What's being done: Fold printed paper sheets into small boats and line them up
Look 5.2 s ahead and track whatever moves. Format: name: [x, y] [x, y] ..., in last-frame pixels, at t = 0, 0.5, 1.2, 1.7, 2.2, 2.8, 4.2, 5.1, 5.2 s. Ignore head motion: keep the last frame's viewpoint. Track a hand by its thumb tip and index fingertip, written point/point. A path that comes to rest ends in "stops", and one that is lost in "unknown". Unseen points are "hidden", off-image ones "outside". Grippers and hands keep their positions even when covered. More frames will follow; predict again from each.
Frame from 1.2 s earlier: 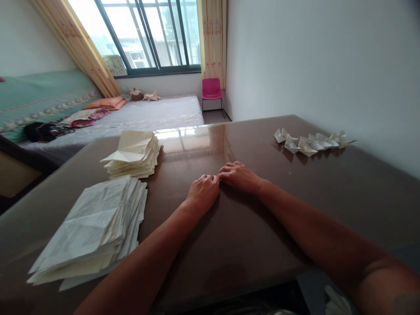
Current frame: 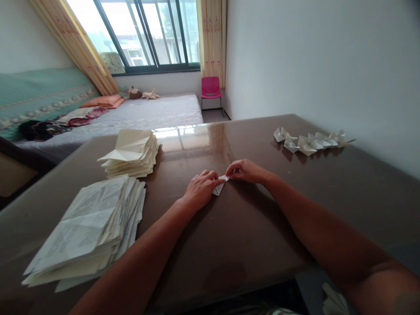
folded printed paper sheet: [219, 186] [219, 185] [224, 179] [222, 180] [225, 181] [227, 179] [224, 180] stops
left hand: [214, 186]/[228, 181] [214, 185]/[223, 182] [224, 187]/[222, 185] [221, 186]/[222, 186] [221, 185]/[221, 183] [224, 178]/[222, 181] [225, 185]/[226, 183] [222, 188]/[228, 185] [222, 188]/[228, 185]

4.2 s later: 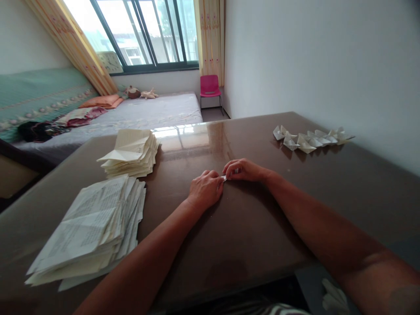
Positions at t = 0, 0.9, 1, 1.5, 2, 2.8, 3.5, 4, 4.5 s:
folded printed paper sheet: [223, 179] [223, 180] [223, 179] [222, 178] [210, 186] [208, 189] [207, 190] [210, 190] [210, 187]
left hand: [224, 184]/[226, 182] [221, 187]/[227, 184] [222, 187]/[228, 184] [220, 187]/[226, 182] [195, 172]/[200, 169] [188, 187]/[196, 184] [192, 188]/[196, 187] [196, 188]/[197, 190] [195, 186]/[199, 185]
right hand: [229, 179]/[228, 180] [226, 178]/[225, 177] [226, 176]/[224, 176] [226, 177]/[226, 175] [222, 178]/[219, 183] [218, 188]/[200, 187] [215, 189]/[202, 185] [216, 187]/[205, 183] [216, 185]/[206, 183]

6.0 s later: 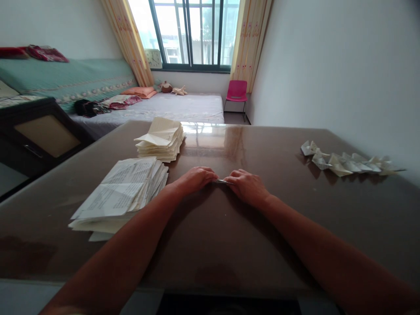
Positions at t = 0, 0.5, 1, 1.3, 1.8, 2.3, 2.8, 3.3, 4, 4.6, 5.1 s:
folded printed paper sheet: [222, 181] [221, 183] [221, 184] [219, 183] [220, 183] [220, 180] [222, 183] [227, 187] [232, 185] stops
left hand: [216, 179]/[219, 182] [218, 181]/[215, 185] [216, 185]/[219, 187] [211, 183]/[220, 185] [208, 180]/[215, 182] [210, 180]/[216, 179] [212, 183]/[215, 185] [215, 181]/[214, 183] [217, 185]/[215, 187] [215, 189]/[219, 189] [217, 188]/[218, 189]
right hand: [227, 183]/[225, 184] [228, 184]/[224, 184] [228, 187]/[221, 183] [227, 185]/[219, 183] [228, 189]/[216, 184] [231, 182]/[220, 178] [229, 188]/[217, 184] [229, 195]/[218, 186] [245, 173]/[245, 175] [246, 183]/[243, 180] [242, 180]/[244, 179]

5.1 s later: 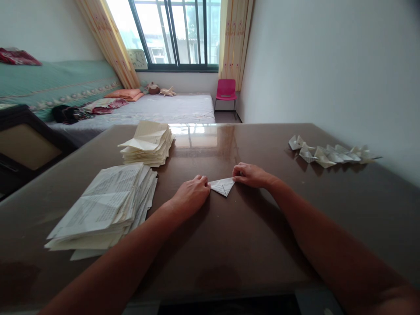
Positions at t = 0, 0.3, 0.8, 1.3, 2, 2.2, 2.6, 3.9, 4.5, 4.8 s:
folded printed paper sheet: [223, 186] [223, 186] [223, 186] [223, 186] [218, 173] [215, 171] [220, 176] [221, 178] stops
left hand: [208, 190]/[209, 190] [207, 191]/[210, 191] [201, 195]/[211, 192] [202, 188]/[207, 189] [219, 179]/[215, 167] [221, 175]/[217, 165] [222, 179]/[221, 165] [221, 183]/[222, 166] [219, 180]/[222, 166] [212, 178]/[219, 167]
right hand: [234, 179]/[235, 178] [235, 177]/[236, 177] [235, 177]/[236, 176] [232, 174]/[231, 173] [222, 177]/[223, 176] [218, 186]/[218, 178] [218, 189]/[222, 179] [223, 185]/[221, 181] [223, 177]/[221, 175] [226, 178]/[223, 173]

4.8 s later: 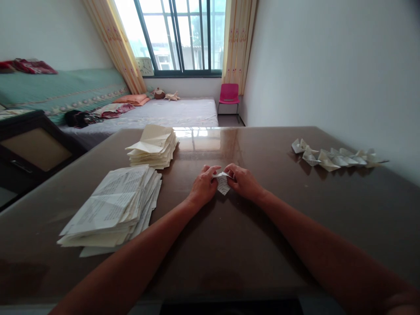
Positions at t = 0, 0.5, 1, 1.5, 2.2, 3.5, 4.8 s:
left hand: [215, 180]/[221, 170] [215, 188]/[220, 186] [218, 188]/[221, 188] [220, 191]/[222, 193] [219, 191]/[221, 192] [219, 191]/[222, 192] [222, 196]/[228, 193]
right hand: [229, 181]/[226, 175] [235, 185]/[229, 181] [227, 177]/[222, 177] [230, 183]/[224, 184] [229, 189]/[224, 192] [231, 190]/[226, 193] [229, 180]/[226, 173]

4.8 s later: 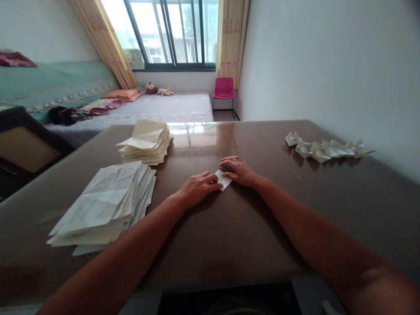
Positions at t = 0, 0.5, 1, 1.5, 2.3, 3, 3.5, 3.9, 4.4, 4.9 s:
left hand: [216, 189]/[223, 187] [213, 183]/[218, 182] [212, 185]/[216, 185] [212, 192]/[225, 190] [217, 198]/[224, 183] [214, 186]/[218, 185] [214, 183]/[216, 184] [214, 183]/[218, 182] [213, 176]/[214, 176] [214, 178]/[219, 173]
right hand: [224, 174]/[221, 167] [226, 176]/[225, 178] [219, 176]/[217, 177] [221, 173]/[219, 174] [222, 193]/[218, 171] [223, 195]/[215, 175] [227, 183]/[223, 174] [227, 181]/[223, 182] [226, 174]/[226, 174] [225, 175]/[227, 177]

